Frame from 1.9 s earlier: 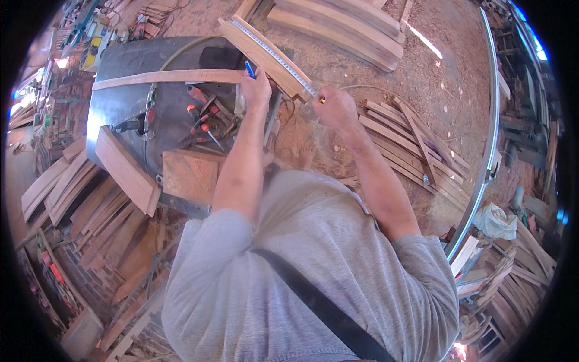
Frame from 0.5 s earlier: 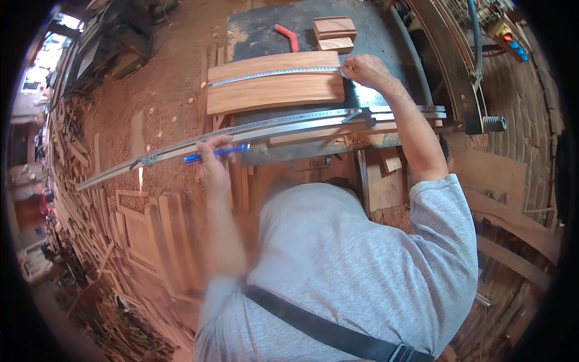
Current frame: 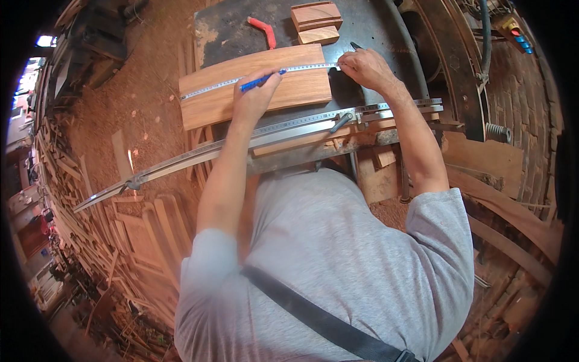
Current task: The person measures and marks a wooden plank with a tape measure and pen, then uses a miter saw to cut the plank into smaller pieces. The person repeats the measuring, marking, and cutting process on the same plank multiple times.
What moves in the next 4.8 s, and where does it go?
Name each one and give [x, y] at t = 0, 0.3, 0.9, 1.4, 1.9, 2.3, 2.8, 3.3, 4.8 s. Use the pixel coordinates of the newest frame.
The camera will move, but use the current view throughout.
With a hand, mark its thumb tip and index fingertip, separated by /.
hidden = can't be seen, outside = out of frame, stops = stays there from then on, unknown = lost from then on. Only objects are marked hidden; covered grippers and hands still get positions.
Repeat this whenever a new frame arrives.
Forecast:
tape measure: [340, 64] [340, 66] [340, 66] [341, 65] [342, 64] [364, 75] [376, 178] [383, 189] hidden
blue pen: [261, 81] [269, 75] [270, 76] [272, 74] [289, 73] [239, 108] [180, 92] [202, 101] [286, 68]
wide wooden plank: [255, 87] [255, 87] [255, 87] [255, 87] [255, 87] [255, 87] [252, 89] [276, 93] [348, 71]
left hand: [278, 77]/[277, 73] [286, 73]/[285, 71] [286, 75]/[285, 71] [288, 74]/[287, 72] [303, 72]/[302, 69] [271, 105]/[277, 107] [187, 88]/[177, 78] [214, 96]/[199, 85] [302, 71]/[282, 51]
right hand: [344, 65]/[344, 64] [343, 67]/[344, 67] [342, 65]/[343, 66] [343, 65]/[343, 65] [343, 65]/[344, 66] [354, 82]/[359, 82] [369, 178]/[374, 181] [347, 115]/[363, 119] [351, 91]/[364, 92]

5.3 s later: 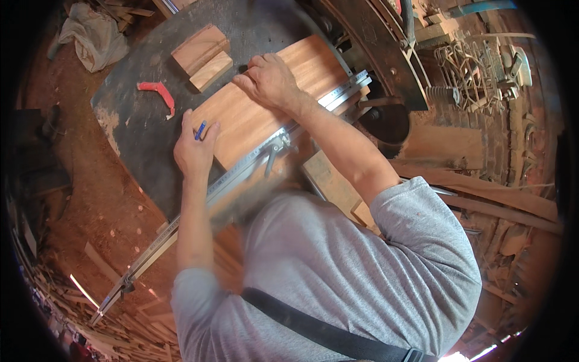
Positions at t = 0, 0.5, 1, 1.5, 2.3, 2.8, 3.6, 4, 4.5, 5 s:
blue pen: [200, 130] [220, 116] [233, 104] [190, 108] [176, 102] [177, 100] [177, 80] stops
wide wooden plank: [268, 100] [283, 93] [292, 87] [256, 88] [247, 81] [250, 80] [266, 50] [272, 48] stops
large wooden block: [200, 49] [200, 49] [200, 49] [200, 49] [200, 49] [200, 49] [187, 21] [161, 26] [247, 26] [271, 34]
small narrow wooden block: [211, 71] [211, 71] [211, 71] [211, 71] [211, 71] [211, 71] [211, 71] [188, 48] [307, 52] [328, 71]
left hand: [217, 124]/[190, 110] [235, 112]/[208, 96] [249, 104]/[220, 88] [207, 105]/[195, 97] [190, 101]/[188, 102] [190, 98]/[190, 97] [185, 40]/[174, 17] [155, 32]/[158, 31] [243, 49]/[232, 19] [262, 58]/[250, 32]
right hand: [237, 82]/[251, 79] [254, 64]/[270, 65] [267, 55]/[280, 55] [247, 61]/[259, 63] [235, 94]/[244, 93] [248, 90]/[256, 89] [236, 43]/[243, 39] [204, 49]/[198, 44] [304, 61]/[309, 66] [326, 83]/[330, 81]

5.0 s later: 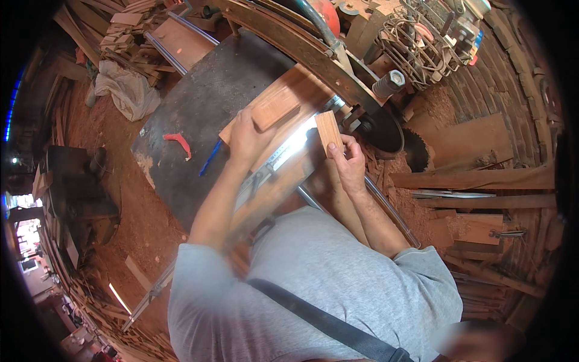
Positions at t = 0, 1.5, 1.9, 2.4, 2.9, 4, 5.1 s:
large wooden block: [275, 108] [293, 96] stops
small narrow wooden block: [329, 134] [304, 78] stops
dark teal clamp lever: [317, 22] [317, 22] [317, 22] [318, 11] [420, 52] [419, 40] [433, 27]
sliding saw table with metal fence: [237, 129] [237, 129] [237, 129] [237, 129] [237, 129] [233, 149] [238, 139]
left hand: [274, 128]/[258, 105] [298, 119]/[274, 87] [301, 111]/[282, 91] [275, 105]/[261, 91] [273, 104]/[261, 93] [192, 214]/[193, 220] [216, 199]/[213, 206]
right hand: [330, 144]/[335, 138] [350, 104]/[351, 87] outside outside outside outside/[450, 3] [398, 12]/[408, 39]

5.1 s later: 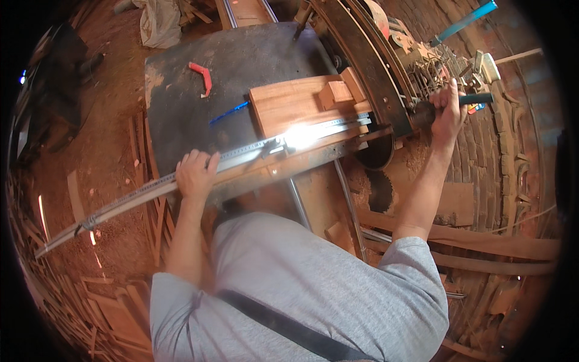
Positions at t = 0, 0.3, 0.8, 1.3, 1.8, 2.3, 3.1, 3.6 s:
dark teal clamp lever: [463, 100] [459, 88] [456, 84] [454, 79] [454, 80] [453, 78] [455, 83] [456, 87]
sliding saw table with metal fence: [253, 107] [254, 105] [253, 106] [253, 104] [252, 103] [250, 102] [247, 97] [248, 95]
right hand: [452, 81]/[449, 100] [446, 71]/[445, 88] [443, 68]/[442, 83] [441, 65]/[440, 75] [441, 66]/[441, 76] [441, 66]/[440, 75] [444, 70]/[444, 78] [445, 73]/[445, 78]

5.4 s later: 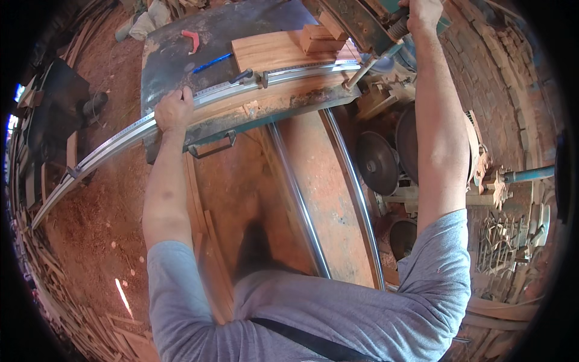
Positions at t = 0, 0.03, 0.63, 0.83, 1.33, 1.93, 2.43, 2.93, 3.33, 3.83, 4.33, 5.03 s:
wide wooden plank: [289, 52] [289, 52] [289, 52] [289, 52] [289, 52] [289, 52] [289, 52] [289, 52] [289, 52] [289, 52] [289, 52] [299, 80]
large wooden block: [318, 39] [318, 39] [318, 39] [318, 39] [318, 39] [318, 39] [318, 39] [318, 39] [318, 39] [318, 39] [300, 44] [221, 40]
dark teal clamp lever: [412, 5] [412, 4] outside outside outside outside outside outside outside outside outside outside
sliding saw table with metal fence: [240, 63] [240, 62] [239, 57] [238, 55] [239, 62] [241, 58] [243, 52] [242, 46] [245, 78] [242, 72] stops
left hand: [185, 87]/[181, 97] [185, 87]/[181, 97] [185, 81]/[182, 90] [185, 82]/[180, 90] [185, 92]/[183, 99] [187, 94]/[184, 104] [191, 101]/[187, 110] [190, 100]/[187, 107] [192, 99]/[189, 107] [254, 62]/[249, 47] [308, 60]/[300, 48] [224, 51]/[212, 44]
right hand: outside outside outside outside outside outside outside outside outside outside outside [331, 69]/[344, 75]

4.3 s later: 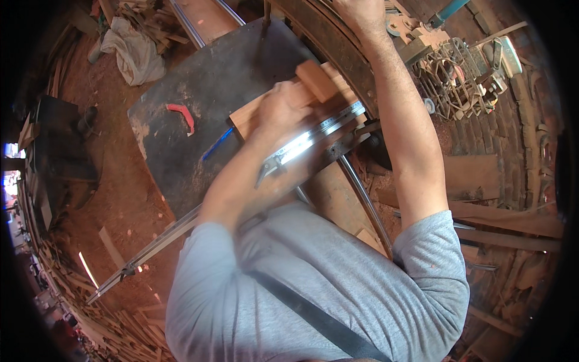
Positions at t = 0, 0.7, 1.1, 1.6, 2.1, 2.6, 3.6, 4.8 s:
blue pen: [217, 143] [217, 143] [217, 143] [217, 143] [206, 145] [172, 183] hidden [209, 126]
wide wooden plank: [289, 107] [298, 112] [303, 110] [303, 110] [292, 115] [226, 144] [119, 138] [237, 140]
large wooden block: [297, 95] [192, 100] [200, 92] [190, 91] stops
left hand: [308, 109]/[291, 86] [203, 109]/[180, 101] [213, 102]/[190, 95] [194, 102]/[173, 87] [207, 154]/[204, 147] [184, 178]/[180, 187] [93, 210]/[80, 164] [217, 126]/[209, 119]
right hand: outside [325, 96]/[337, 97] [329, 94]/[343, 92] [331, 93]/[352, 88] [327, 91]/[345, 90] [241, 121]/[255, 102] [210, 116]/[219, 99] [254, 194]/[262, 184]

